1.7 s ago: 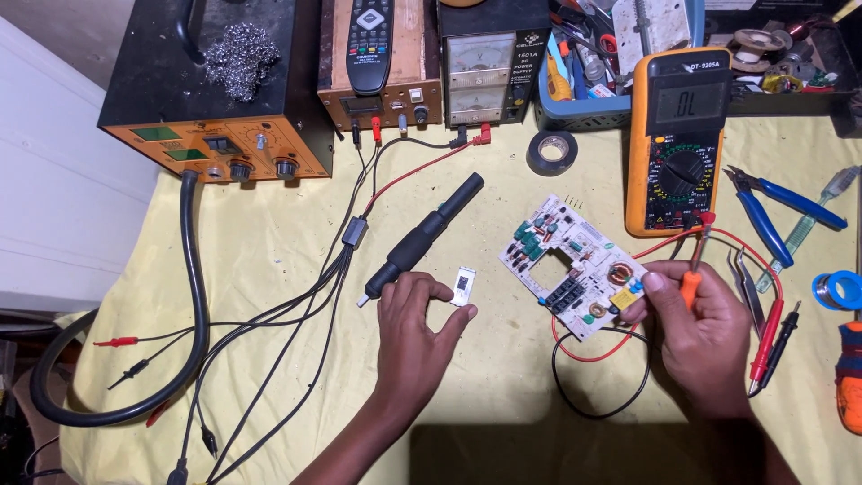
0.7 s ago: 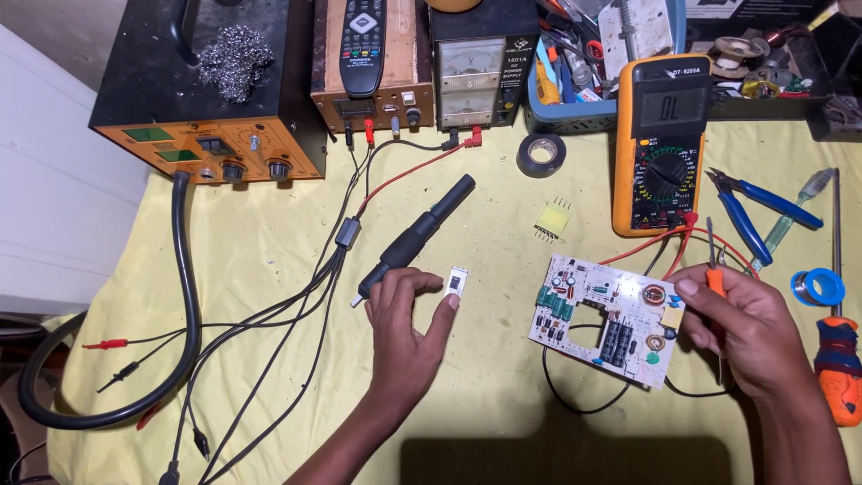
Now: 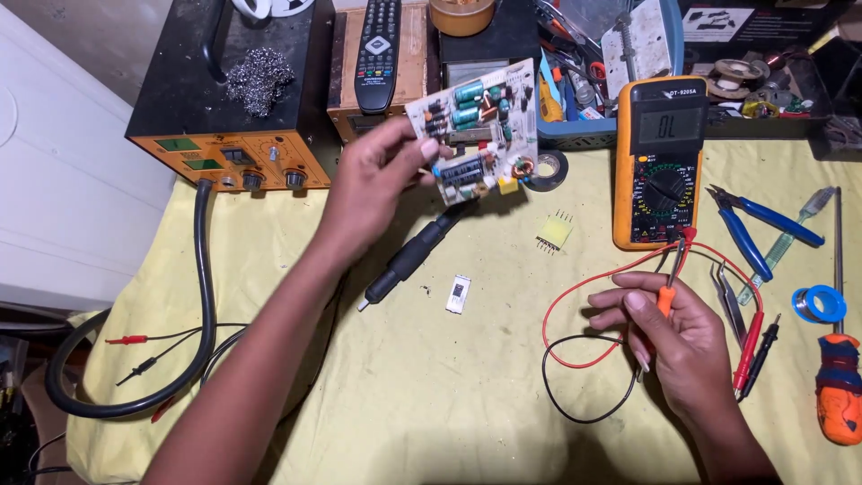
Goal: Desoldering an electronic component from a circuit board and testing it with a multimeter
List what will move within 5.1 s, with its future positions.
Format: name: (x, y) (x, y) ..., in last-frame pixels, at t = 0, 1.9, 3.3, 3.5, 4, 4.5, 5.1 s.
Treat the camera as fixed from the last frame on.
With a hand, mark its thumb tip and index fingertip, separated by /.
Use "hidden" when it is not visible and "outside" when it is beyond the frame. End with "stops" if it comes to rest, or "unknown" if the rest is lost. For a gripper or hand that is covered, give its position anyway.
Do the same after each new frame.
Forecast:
small orange screwdriver: (665, 299) (857, 246) (861, 303) stops
black and teal desoldering pump: (419, 249) (419, 249) (411, 247) (411, 260) (409, 341) (436, 369) (490, 407)
right hand: (632, 295)/(618, 284) (861, 269)/outside (482, 343)/(469, 336) (484, 341)/(471, 335) (488, 340)/(473, 333) (511, 356)/(491, 337) (519, 392)/(474, 346)

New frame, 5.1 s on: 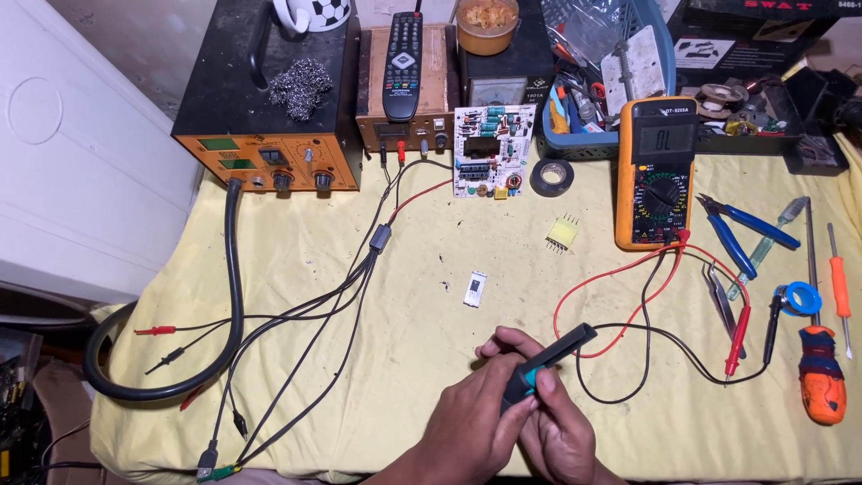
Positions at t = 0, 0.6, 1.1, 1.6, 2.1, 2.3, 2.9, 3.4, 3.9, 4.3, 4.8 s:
black and teal desoldering pump: (523, 381) (523, 376) (523, 372) (530, 369) (539, 385) (552, 387) (544, 402) (537, 393) (424, 282) (392, 259) (401, 264)
left hand: (530, 397)/(525, 363) (533, 386)/(530, 354) (536, 391)/(526, 356) (536, 381)/(543, 356) (551, 407)/(561, 373) (560, 410)/(572, 378) (559, 421)/(562, 390) (550, 413)/(550, 378) (444, 290)/(448, 285) (408, 259)/(408, 266) (416, 286)/(400, 239)
right hand: (548, 369)/(501, 332) (599, 353)/(529, 320) (549, 364)/(516, 315) (615, 344)/(537, 322) (568, 384)/(521, 351) (590, 386)/(524, 354) (619, 377)/(546, 346) (560, 387)/(513, 343) (600, 337)/(562, 291) (631, 306)/(605, 275) (596, 304)/(589, 279)

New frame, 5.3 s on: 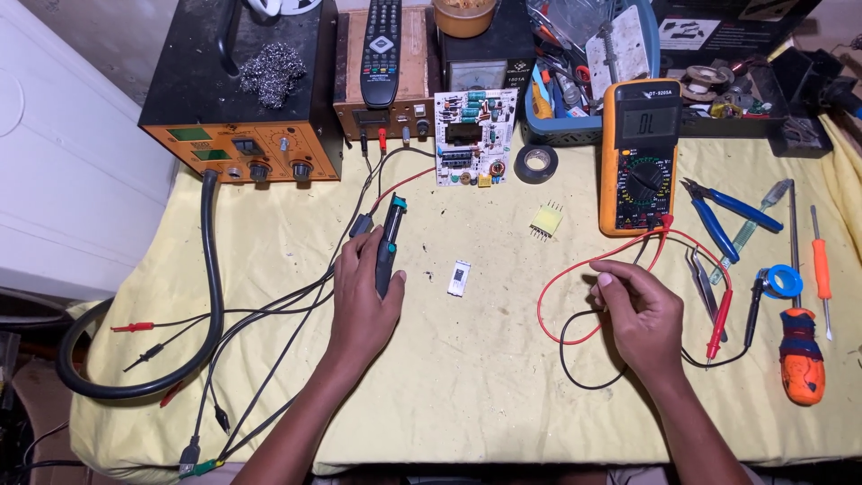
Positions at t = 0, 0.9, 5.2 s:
left hand: (399, 278)/(381, 231) (395, 274)/(380, 229) (378, 252)/(374, 228)
right hand: (600, 277)/(589, 263) (858, 367)/(856, 346) unknown

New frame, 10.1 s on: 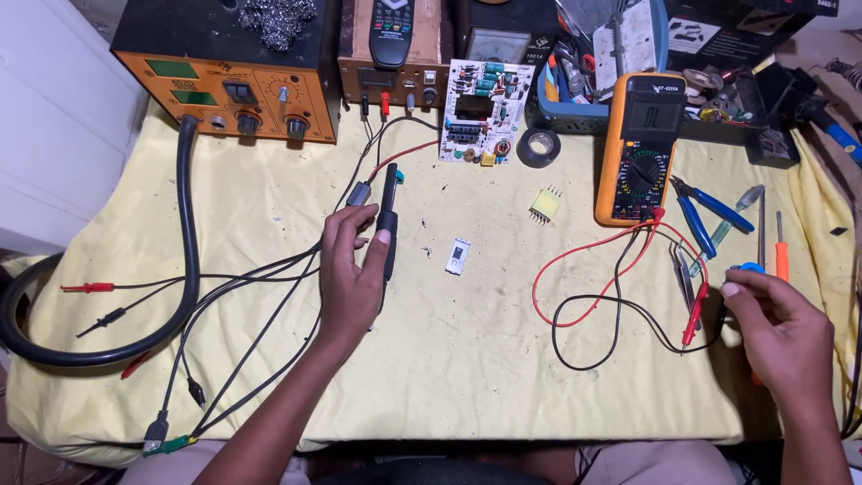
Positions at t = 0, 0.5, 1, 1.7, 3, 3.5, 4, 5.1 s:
red multimeter probe: (694, 315) (694, 315) (702, 312) (741, 320) (786, 323) (515, 371) (499, 374) (459, 252)
black multimeter probe: (735, 289) (735, 289) (735, 289) hidden (768, 292) (520, 352) (677, 336) (539, 260)
left hand: (380, 233)/(380, 208) (381, 235)/(382, 212) (381, 233)/(384, 212) (379, 231)/(382, 210) (384, 231)/(387, 210) (514, 397)/(505, 375) (494, 399)/(510, 382) (446, 268)/(455, 256)
right hand: (727, 289)/(726, 276) (693, 315)/(681, 297) (693, 309)/(702, 300) (725, 324)/(728, 320) (748, 324)/(745, 312) (497, 392)/(478, 362) (606, 345)/(644, 318) (511, 263)/(502, 253)

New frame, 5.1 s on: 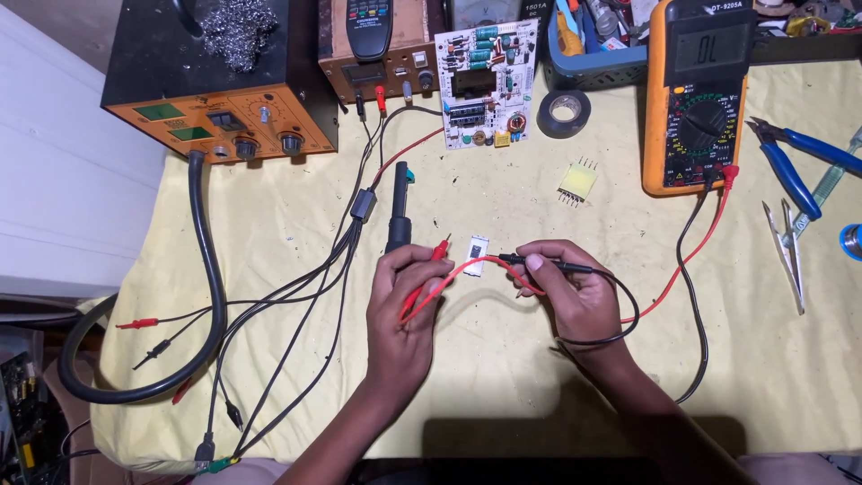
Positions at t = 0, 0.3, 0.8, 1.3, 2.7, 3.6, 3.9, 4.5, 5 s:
black multimeter probe: (541, 264) (536, 270) (532, 271) (532, 270) (530, 273) (528, 275) (522, 279) stops
left hand: (439, 281)/(452, 264) (435, 276)/(455, 260) (425, 265)/(443, 255) (427, 264)/(446, 254) stops
right hand: (526, 261)/(517, 249) (520, 268)/(510, 258) (513, 268)/(503, 258) (516, 269)/(504, 258) (509, 273)/(495, 264) stops

